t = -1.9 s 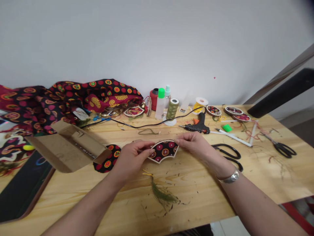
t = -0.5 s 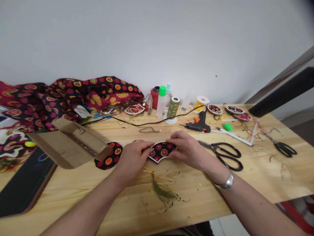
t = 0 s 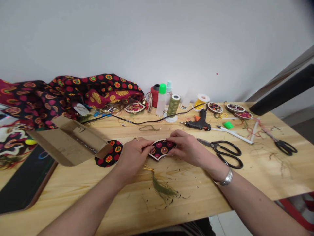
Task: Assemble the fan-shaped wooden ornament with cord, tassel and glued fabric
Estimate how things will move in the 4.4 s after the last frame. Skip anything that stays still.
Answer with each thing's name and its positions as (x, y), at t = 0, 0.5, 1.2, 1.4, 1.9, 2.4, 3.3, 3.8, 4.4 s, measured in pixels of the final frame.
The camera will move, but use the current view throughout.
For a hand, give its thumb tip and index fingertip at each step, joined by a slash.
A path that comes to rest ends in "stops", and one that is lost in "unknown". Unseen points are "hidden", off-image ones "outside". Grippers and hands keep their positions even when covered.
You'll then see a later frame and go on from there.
left hand: (153, 145)/(157, 143) (153, 145)/(156, 143) (161, 156)/(158, 144) (161, 156)/(159, 143) (160, 156)/(158, 144) (159, 156)/(157, 144) (162, 155)/(159, 140) stops
right hand: (168, 151)/(165, 145) (168, 152)/(165, 144) (169, 151)/(166, 146) (173, 150)/(170, 137) (174, 154)/(171, 147) (174, 154)/(173, 149) (170, 151)/(169, 148) (172, 153)/(171, 145) (226, 156)/(221, 154)

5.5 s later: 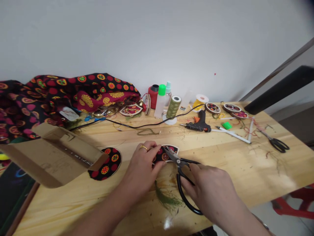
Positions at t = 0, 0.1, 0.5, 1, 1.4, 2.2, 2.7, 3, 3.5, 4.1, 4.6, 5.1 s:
right hand: (185, 175)/(191, 177) (186, 174)/(191, 177) (187, 173)/(193, 175) (193, 173)/(192, 174) (192, 172)/(192, 173) (190, 172)/(197, 175) (187, 178)/(189, 178) (190, 175)/(191, 168) (186, 174)/(194, 177) (183, 176)/(190, 179) (183, 175)/(188, 180) (183, 175)/(189, 184)

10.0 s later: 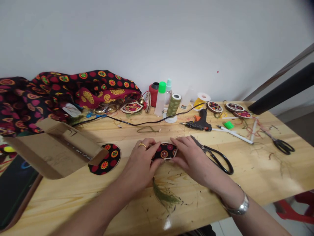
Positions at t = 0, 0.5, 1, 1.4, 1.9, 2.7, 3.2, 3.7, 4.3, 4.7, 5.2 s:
large black scissors: (212, 155) (211, 158) (229, 159) (242, 161) stops
left hand: (161, 156)/(163, 145) (161, 157)/(163, 144) (161, 157)/(162, 145) (161, 157)/(163, 145) (160, 158)/(163, 146) (156, 154)/(158, 141) (156, 157)/(160, 146) (156, 157)/(160, 144) (156, 157)/(159, 142) (155, 153)/(160, 142) (152, 147)/(158, 140)
right hand: (173, 157)/(169, 141) (214, 163)/(214, 154) (233, 164)/(231, 158) (188, 157)/(183, 147) (171, 157)/(166, 148) (170, 158)/(166, 149) (170, 158)/(166, 149) (170, 158)/(166, 148) (193, 142)/(186, 140) (196, 145)/(188, 150) (176, 147)/(174, 139)

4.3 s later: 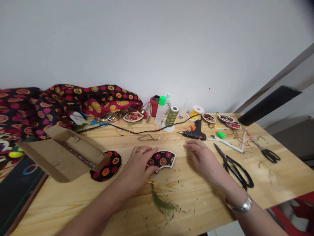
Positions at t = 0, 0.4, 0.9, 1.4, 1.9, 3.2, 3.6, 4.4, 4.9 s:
fan-shaped wooden ornament with fabric: (161, 160) (161, 160) (160, 160) (160, 160) (160, 160) (161, 160) (161, 160) (163, 158) (168, 160)
left hand: (156, 164)/(159, 149) (155, 160)/(159, 150) (152, 154)/(158, 147) (158, 165)/(160, 152) (157, 166)/(161, 153) (157, 172)/(157, 143) (156, 169)/(156, 143) (156, 165)/(163, 150) (157, 166)/(172, 151)
right hand: (190, 150)/(184, 148) (192, 153)/(185, 158) (175, 154)/(172, 147) (168, 165)/(162, 153) (167, 165)/(163, 153) (171, 168)/(169, 145) (171, 166)/(168, 145) (171, 159)/(170, 144) (176, 153)/(171, 154)

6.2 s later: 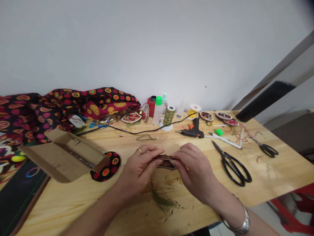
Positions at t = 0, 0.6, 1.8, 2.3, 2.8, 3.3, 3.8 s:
fan-shaped wooden ornament with fabric: (165, 161) (170, 170) (162, 153) (159, 149) (158, 146) (160, 146) (160, 148)
left hand: (158, 161)/(166, 153) (158, 164)/(168, 163) (148, 145)/(157, 139) (156, 155)/(158, 143) (154, 150)/(157, 142) stops
right hand: (175, 159)/(171, 161) (170, 176)/(168, 167) (169, 142)/(168, 143) (166, 141)/(166, 140) (171, 139)/(167, 134) (172, 136)/(168, 137) (172, 135)/(166, 139)

